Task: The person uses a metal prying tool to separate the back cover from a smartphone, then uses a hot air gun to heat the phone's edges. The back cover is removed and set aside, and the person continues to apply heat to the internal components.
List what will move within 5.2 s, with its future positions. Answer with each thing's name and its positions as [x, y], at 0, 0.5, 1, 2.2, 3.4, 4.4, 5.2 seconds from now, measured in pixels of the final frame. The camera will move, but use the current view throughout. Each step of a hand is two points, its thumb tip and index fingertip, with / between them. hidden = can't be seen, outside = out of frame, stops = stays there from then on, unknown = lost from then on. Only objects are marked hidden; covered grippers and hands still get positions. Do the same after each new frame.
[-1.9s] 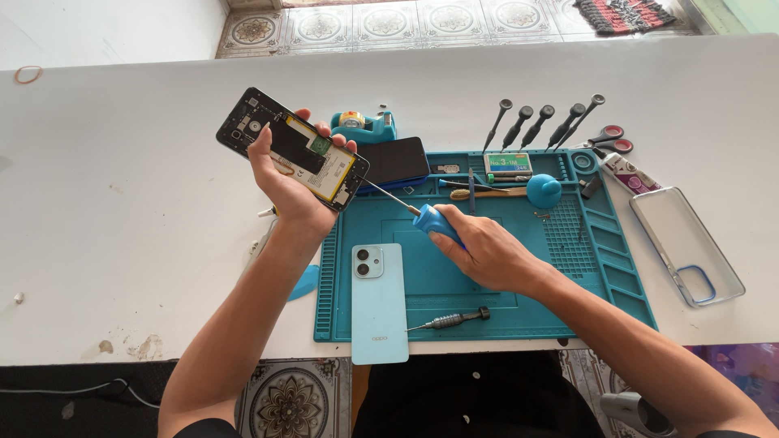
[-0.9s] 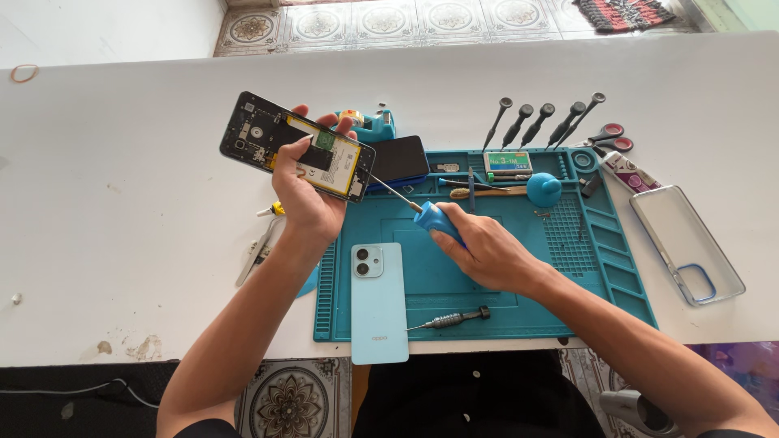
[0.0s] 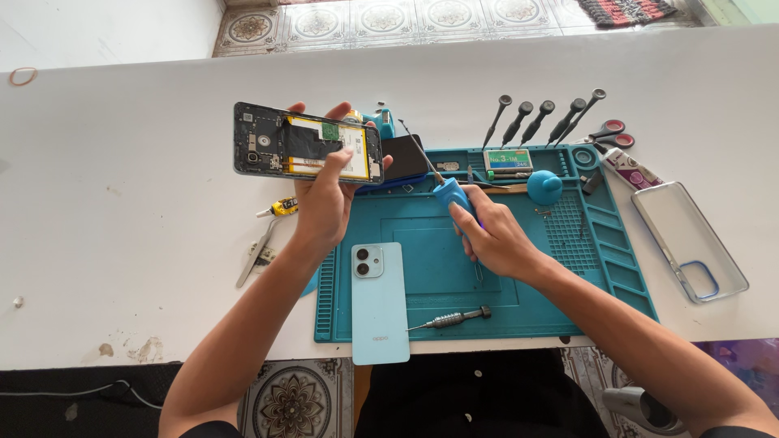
opened black smartphone with exposed battery: [309, 144] [321, 146] [322, 151] [338, 156] [318, 147] [331, 152] [334, 154]
left hand: [348, 154]/[304, 105] [373, 158]/[339, 106] [364, 163]/[359, 129] [373, 166]/[377, 138] [342, 142]/[341, 130] [352, 149]/[372, 131] [357, 150]/[371, 134]
right hand: [453, 207]/[448, 198] [446, 216]/[442, 205] stops

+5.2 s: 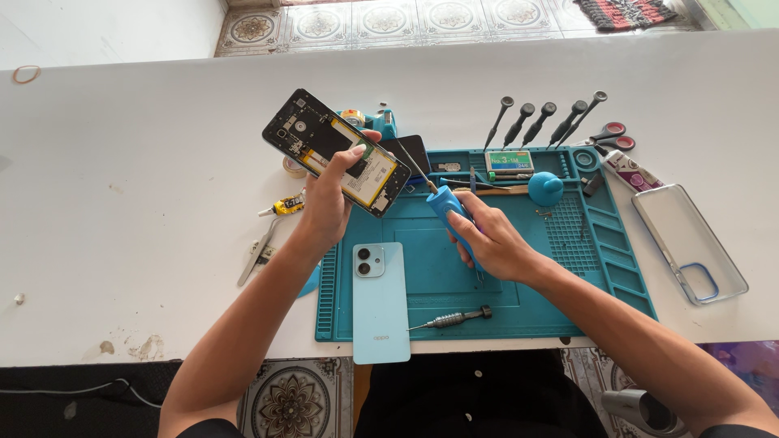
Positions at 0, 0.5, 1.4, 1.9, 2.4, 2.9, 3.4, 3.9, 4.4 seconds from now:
opened black smartphone with exposed battery: [336, 153] [331, 152] [321, 176] [324, 190] [329, 192] [325, 188] [328, 189] [320, 186] [318, 183]
blue-handled tool with metal shaft: [443, 202] [443, 202] [431, 213] [424, 217] stops
left hand: [359, 150]/[373, 134] [358, 152]/[366, 130] [382, 165]/[333, 129] [388, 171]/[350, 134] [392, 175]/[360, 137] [390, 173]/[356, 133] [391, 175]/[358, 136] [385, 169]/[350, 131] [384, 169]/[351, 130]
right hand: [451, 214]/[442, 207] [451, 215]/[442, 207] [439, 224]/[426, 218] [432, 229]/[422, 225] stops

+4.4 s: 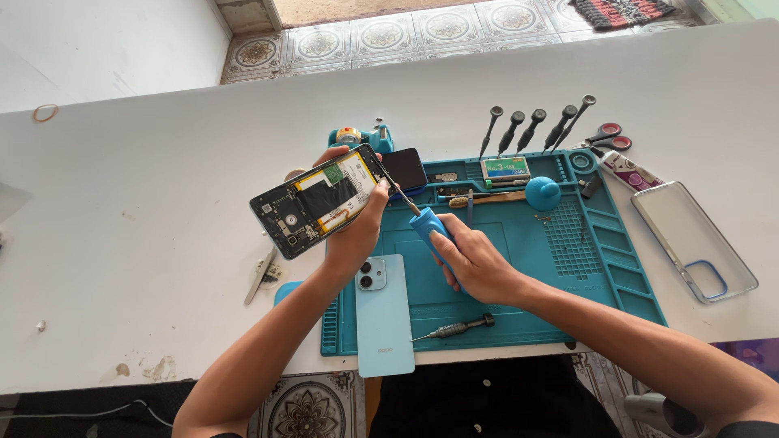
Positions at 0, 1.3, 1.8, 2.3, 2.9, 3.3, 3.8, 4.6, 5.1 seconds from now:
left hand: [383, 183]/[348, 148] [374, 184]/[332, 154] [368, 183]/[327, 150] [369, 182]/[326, 148] [377, 186]/[335, 152] [379, 185]/[340, 150] [381, 188]/[344, 149] stops

